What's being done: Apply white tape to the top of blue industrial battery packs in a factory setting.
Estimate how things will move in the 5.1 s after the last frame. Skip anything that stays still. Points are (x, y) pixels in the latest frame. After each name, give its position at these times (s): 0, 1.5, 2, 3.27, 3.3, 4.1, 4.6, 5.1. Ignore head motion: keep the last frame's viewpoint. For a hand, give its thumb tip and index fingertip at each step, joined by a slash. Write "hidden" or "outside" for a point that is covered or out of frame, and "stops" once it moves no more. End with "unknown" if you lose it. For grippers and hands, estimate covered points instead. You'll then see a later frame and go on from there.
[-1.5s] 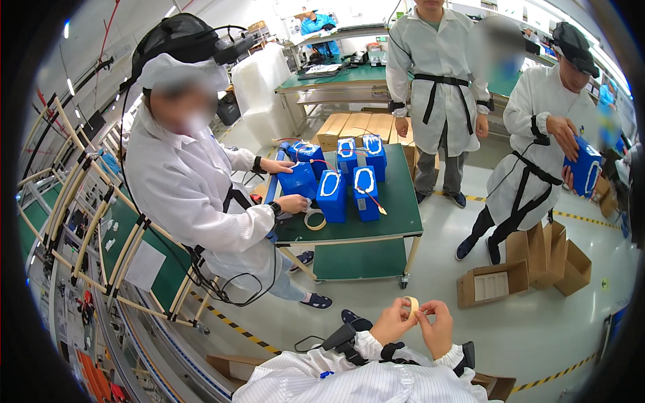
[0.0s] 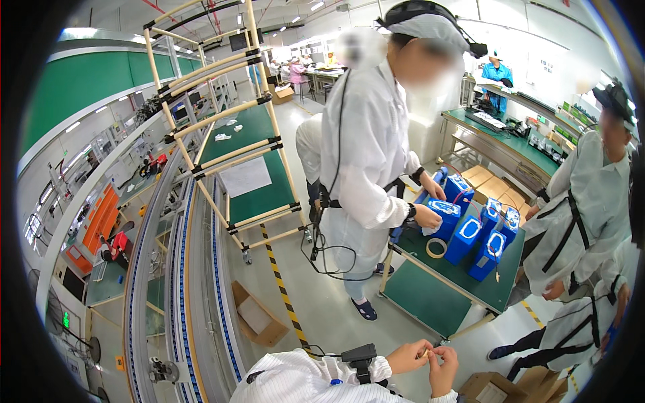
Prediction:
beige masking tape roll: (429, 352) (355, 341) (400, 361) (495, 310) (499, 308) (496, 276) (500, 297) (514, 273)
left hand: (428, 356)/(429, 348) (353, 346)/(359, 340) (415, 357)/(412, 357) (505, 304)/(502, 302) (508, 303)/(505, 301) (494, 277)/(495, 272) stops
right hand: (430, 355)/(434, 354) (359, 347)/(364, 346) (422, 361)/(426, 360) (523, 311)/(517, 313) (526, 314)/(521, 315) (500, 277)/(494, 279) (502, 288)/(501, 287) (508, 269)/(512, 267)

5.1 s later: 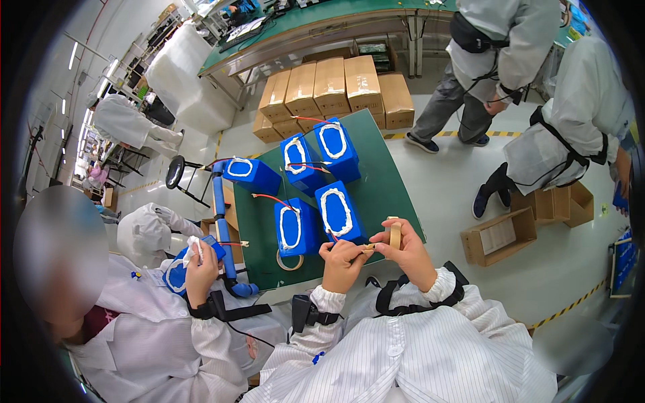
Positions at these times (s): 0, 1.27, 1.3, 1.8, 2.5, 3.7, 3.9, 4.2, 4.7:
beige masking tape roll: (395, 236) (398, 241) (399, 242) (398, 245) (412, 246) (361, 233) (364, 224) (381, 206) (399, 221)
left hand: (369, 253)/(368, 250) (376, 259)/(370, 256) (376, 260)/(370, 257) (365, 260)/(359, 257) (365, 227)/(318, 229) (352, 245)/(316, 227) stops
right hand: (381, 244)/(386, 225) (381, 252)/(386, 237) (381, 252)/(386, 238) (386, 245)/(385, 237) (402, 250)/(403, 233) (354, 241)/(350, 244) (357, 239)/(352, 243) (375, 210)/(372, 218) (407, 210)/(406, 213)

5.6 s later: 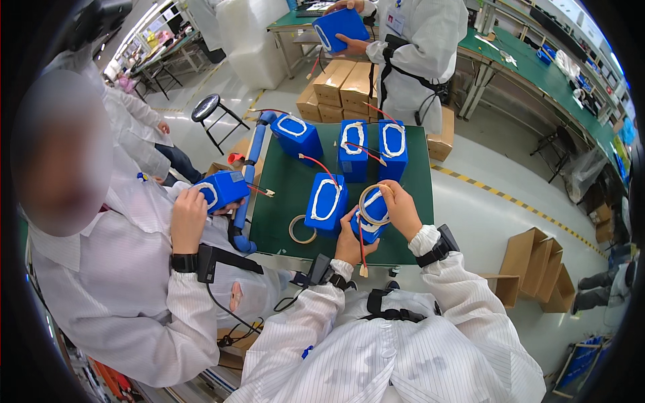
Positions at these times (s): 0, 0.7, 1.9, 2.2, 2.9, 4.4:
beige masking tape roll: (376, 205) (383, 200) (394, 194) (398, 195) (435, 216) (389, 227)
right hand: (388, 183)/(386, 181) (393, 181)/(392, 179) (401, 179)/(396, 178) (410, 180)/(409, 174) (431, 212)/(441, 201) (381, 247)/(387, 246)

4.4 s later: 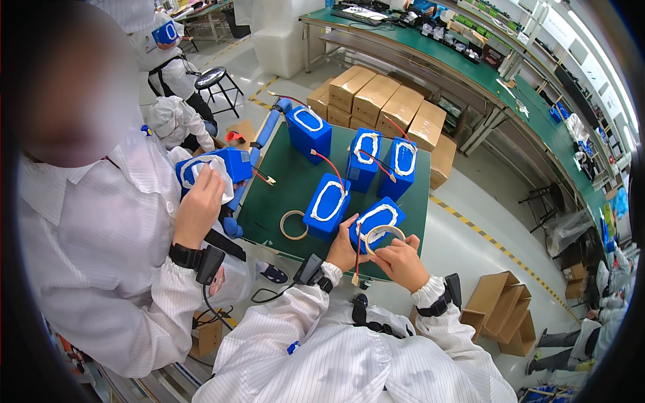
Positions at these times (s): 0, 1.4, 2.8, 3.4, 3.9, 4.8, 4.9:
beige masking tape roll: (385, 242) (382, 235) (396, 234) (374, 234) (379, 237) (384, 237) (383, 241)
right hand: (373, 259)/(379, 259) (368, 252)/(376, 255) (382, 248)/(388, 250) (362, 252)/(370, 255) (367, 256)/(374, 258) stops

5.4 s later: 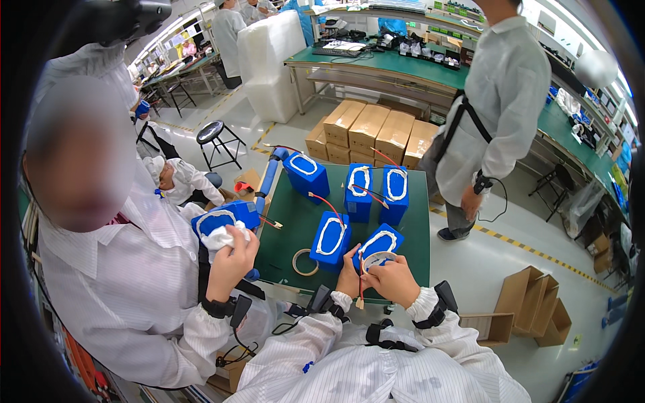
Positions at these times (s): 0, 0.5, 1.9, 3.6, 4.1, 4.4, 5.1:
beige masking tape roll: (381, 264) (381, 261) (395, 289) (382, 300) (389, 292) (415, 270) (406, 263)
left hand: (367, 265)/(357, 247) (378, 277)/(357, 246) (372, 297)/(372, 283) (359, 304)/(356, 287) (367, 299)/(363, 283) (371, 283)/(360, 261) (364, 272)/(360, 276)
right hand: (366, 278)/(372, 278) (369, 270)/(373, 271) (420, 275)/(408, 288) (411, 297)/(395, 308) (418, 290)/(400, 302) (442, 269)/(417, 283) (396, 282)/(413, 282)

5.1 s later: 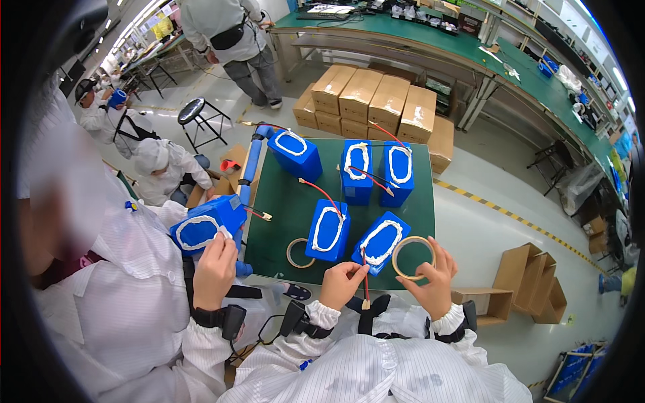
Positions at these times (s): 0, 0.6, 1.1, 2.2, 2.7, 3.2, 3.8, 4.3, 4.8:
beige masking tape roll: (413, 258) (392, 243) (395, 247) (442, 234) (435, 244) (432, 244) (431, 247) (425, 253) (426, 259)
left hand: (366, 268)/(362, 270) (361, 267)/(358, 269) (357, 266)/(354, 268) (338, 255)/(334, 253) (339, 228)/(329, 214) (336, 230)/(333, 226) (350, 282)/(345, 283) (345, 272)/(347, 287) (366, 281)/(374, 287)
right hand: (402, 279)/(421, 279) (383, 266)/(399, 263) (386, 269)/(404, 265) (426, 253)/(443, 255) (421, 261)/(439, 263) (419, 262)/(435, 262) (420, 264)/(435, 265) (415, 269)/(430, 269) (415, 277)/(430, 277)

